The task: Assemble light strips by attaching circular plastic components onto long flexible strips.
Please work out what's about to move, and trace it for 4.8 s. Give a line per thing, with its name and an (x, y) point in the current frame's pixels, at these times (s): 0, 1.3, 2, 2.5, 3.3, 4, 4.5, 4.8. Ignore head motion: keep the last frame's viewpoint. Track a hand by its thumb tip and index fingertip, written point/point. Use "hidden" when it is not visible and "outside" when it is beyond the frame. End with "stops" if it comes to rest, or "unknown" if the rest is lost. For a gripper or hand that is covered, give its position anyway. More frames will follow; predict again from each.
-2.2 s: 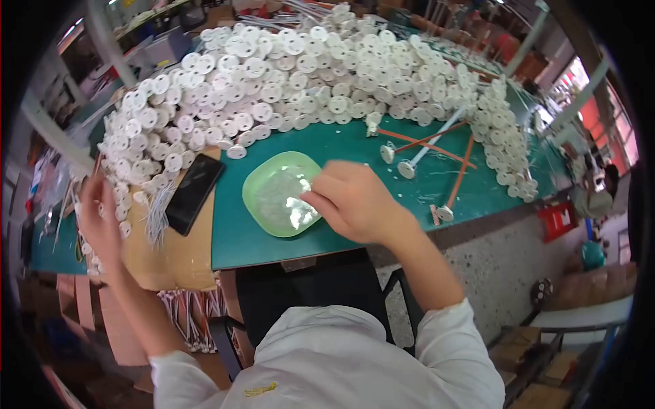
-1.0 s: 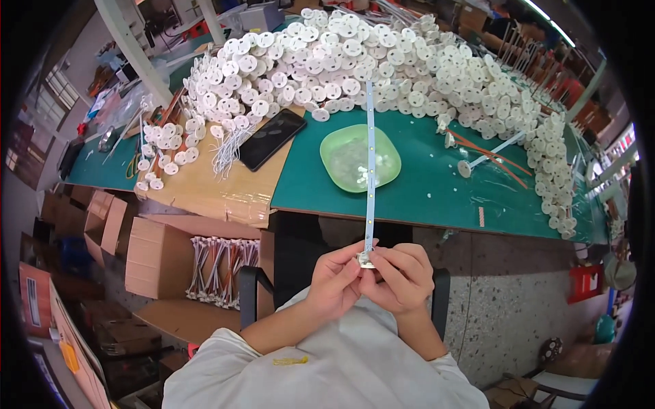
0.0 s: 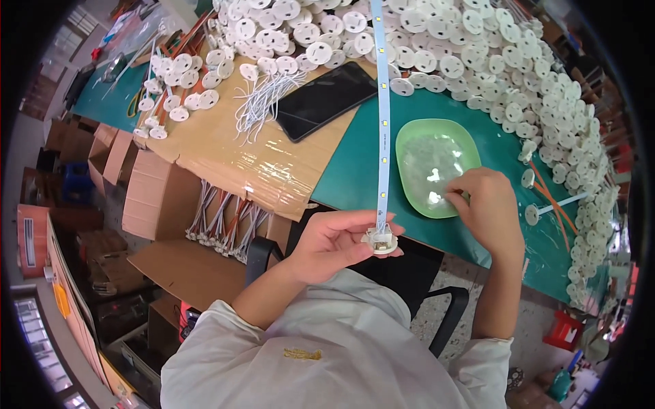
LED strip with round white base: (384, 133) (421, 304) (484, 331) (432, 370) (298, 263) hidden hidden hidden
left hand: (367, 250)/(388, 212) (384, 316)/(415, 243) (375, 320)/(420, 259) (386, 354)/(412, 288) (361, 325)/(380, 279) (156, 57)/(162, 48) (273, 201)/(266, 175) (350, 275)/(354, 271)
right hand: (456, 198)/(456, 185) (395, 297)/(422, 276) (407, 304)/(411, 299) (428, 329)/(431, 332) (376, 313)/(379, 312) (414, 281)/(417, 283) (538, 200)/(555, 197) (532, 179)/(539, 181)

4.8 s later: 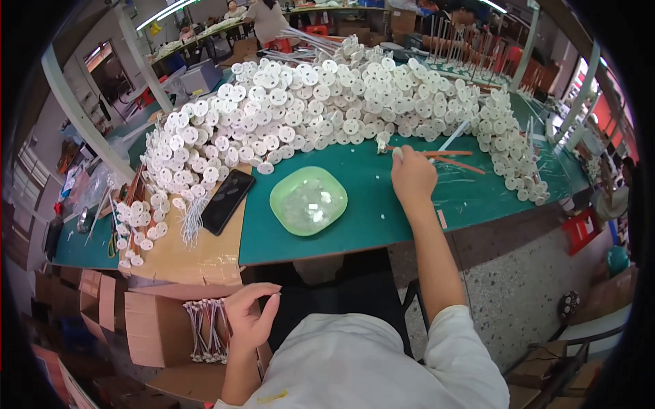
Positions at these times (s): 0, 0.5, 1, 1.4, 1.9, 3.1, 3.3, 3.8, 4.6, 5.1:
LED strip with round white base: (434, 153) (352, 224) (303, 256) (298, 243) (305, 238) (205, 246) (191, 224) (199, 209) (203, 198) (204, 197)
left hand: (275, 295)/(276, 292) (363, 298)/(372, 265) (326, 329)/(339, 307) (320, 321)/(328, 307) (320, 322)/(315, 321) (268, 291)/(263, 261) (252, 250)/(239, 224) (260, 230)/(245, 208) (268, 227)/(257, 208) (268, 225)/(257, 207)
right hand: (395, 157)/(404, 153) (380, 291)/(382, 283) (338, 319)/(347, 308) (337, 322)/(334, 315) (333, 322)/(335, 317) (320, 238)/(316, 222) (327, 211)/(320, 197) (325, 213)/(320, 202) (321, 214)/(316, 207) (318, 216)/(306, 208)

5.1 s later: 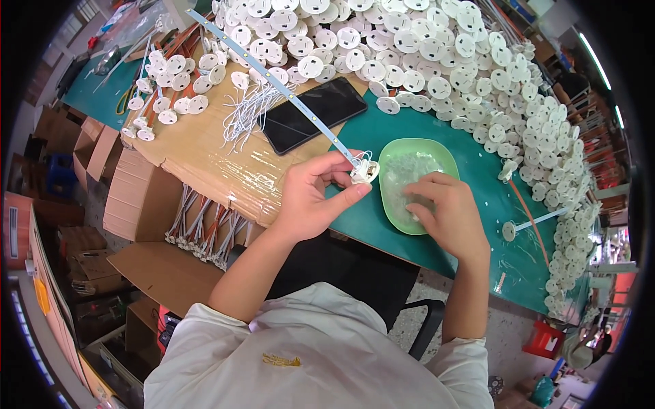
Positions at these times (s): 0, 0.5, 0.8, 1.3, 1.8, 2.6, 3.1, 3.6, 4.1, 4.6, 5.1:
LED strip with round white base: (289, 94) (277, 100) (257, 179) (338, 327) (341, 334) (324, 288) (314, 274) (234, 120) hidden hidden hidden
LED strip with round white base: (528, 213) (528, 213) (528, 213) (528, 213) (528, 213) (528, 213) (528, 213) (528, 213) (528, 213) (528, 213) (540, 203)
left hand: (364, 190)/(362, 155) (360, 193)/(358, 157) (355, 247)/(355, 194) (382, 364)/(396, 282) (383, 371)/(400, 309) (381, 358)/(398, 321) (376, 337)/(386, 305) (299, 215)/(293, 194) (160, 41)/(152, 43) (324, 216)/(325, 192) (348, 195)/(349, 183)
right hand: (418, 208)/(413, 191) (437, 206)/(439, 200) (434, 249)/(429, 242) (388, 323)/(392, 322) (423, 346)/(428, 350) (401, 342)/(409, 343) (397, 324)/(402, 325) (394, 294)/(403, 289) (410, 296)/(416, 292) (515, 241)/(519, 241) (506, 197)/(520, 197)

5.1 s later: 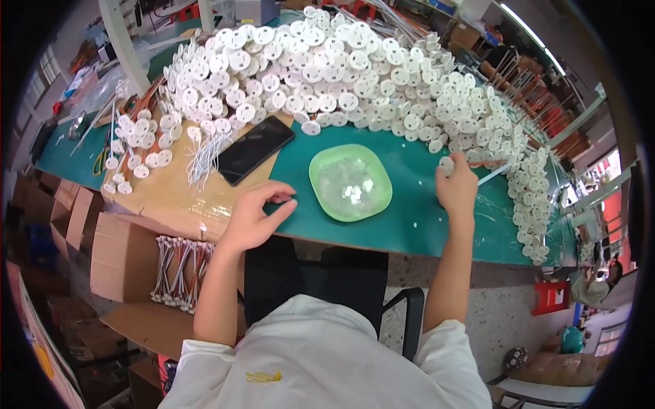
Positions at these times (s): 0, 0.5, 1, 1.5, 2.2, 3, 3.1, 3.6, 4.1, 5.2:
LED strip with round white base: (474, 165) (369, 216) (337, 206) (325, 204) (299, 184) (243, 139) (240, 137) (255, 132) (255, 210) (272, 248)
left hand: (291, 204)/(290, 195) (379, 332)/(396, 299) (348, 324)/(358, 304) (325, 333)/(340, 303) (323, 298)/(330, 256) (294, 193)/(293, 170) (295, 193)/(293, 170) (302, 189)/(296, 170) (302, 290)/(326, 234) (297, 327)/(327, 259)
right hand: (436, 170)/(450, 165) (360, 332)/(369, 320) (349, 317)/(353, 316) (337, 323)/(335, 326) (337, 278)/(339, 272) (348, 195)/(343, 184) (340, 200)/(337, 189) (347, 198)/(350, 194) (363, 266)/(361, 264) (339, 296)/(341, 290)

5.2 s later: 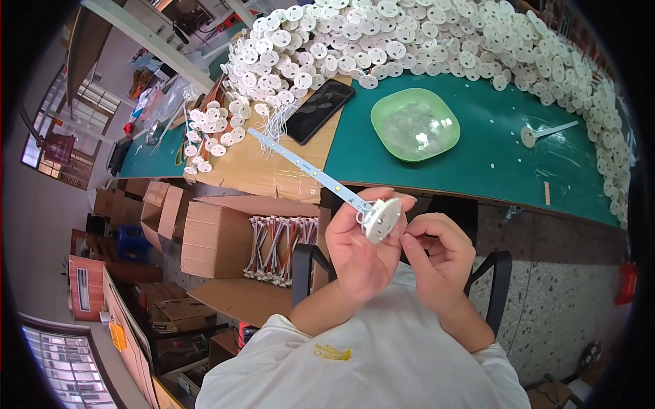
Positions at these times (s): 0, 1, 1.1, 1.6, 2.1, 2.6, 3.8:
LED strip with round white base: (317, 174) (294, 107) (296, 103) (293, 133) (297, 150) (296, 156) (184, 109)
left hand: (339, 255)/(379, 186) (368, 122)/(360, 95) (368, 119)/(359, 91) (380, 165)/(372, 122) (379, 218)/(390, 167) (389, 213)/(393, 163) (194, 128)/(190, 133)
right hand: (406, 240)/(407, 231) (429, 120)/(429, 119) (429, 118)/(429, 116) (400, 157)/(403, 156) (404, 210)/(408, 202) (410, 203)/(414, 199) (457, 183)/(459, 179)

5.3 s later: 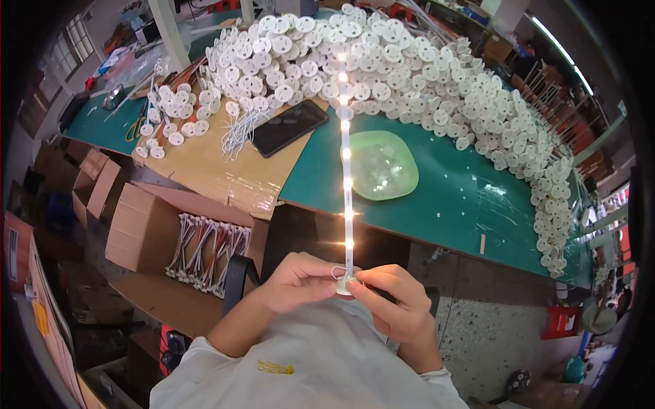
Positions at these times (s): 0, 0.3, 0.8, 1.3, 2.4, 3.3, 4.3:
LED strip with round white base: (347, 179) (343, 188) (267, 112) (312, 118) (263, 105) (269, 163) (288, 206)
left hand: (330, 286)/(350, 269) (315, 283)/(339, 262) (309, 171)/(316, 140) (331, 180)/(334, 154) (298, 167)/(313, 140) (306, 244)/(327, 196) (343, 290)/(357, 237)
right hand: (363, 292)/(354, 285) (349, 278)/(341, 271) (399, 177)/(394, 165) (395, 177)/(393, 173) (378, 210)/(382, 202) (364, 264)/(362, 262) (369, 272)/(370, 269)

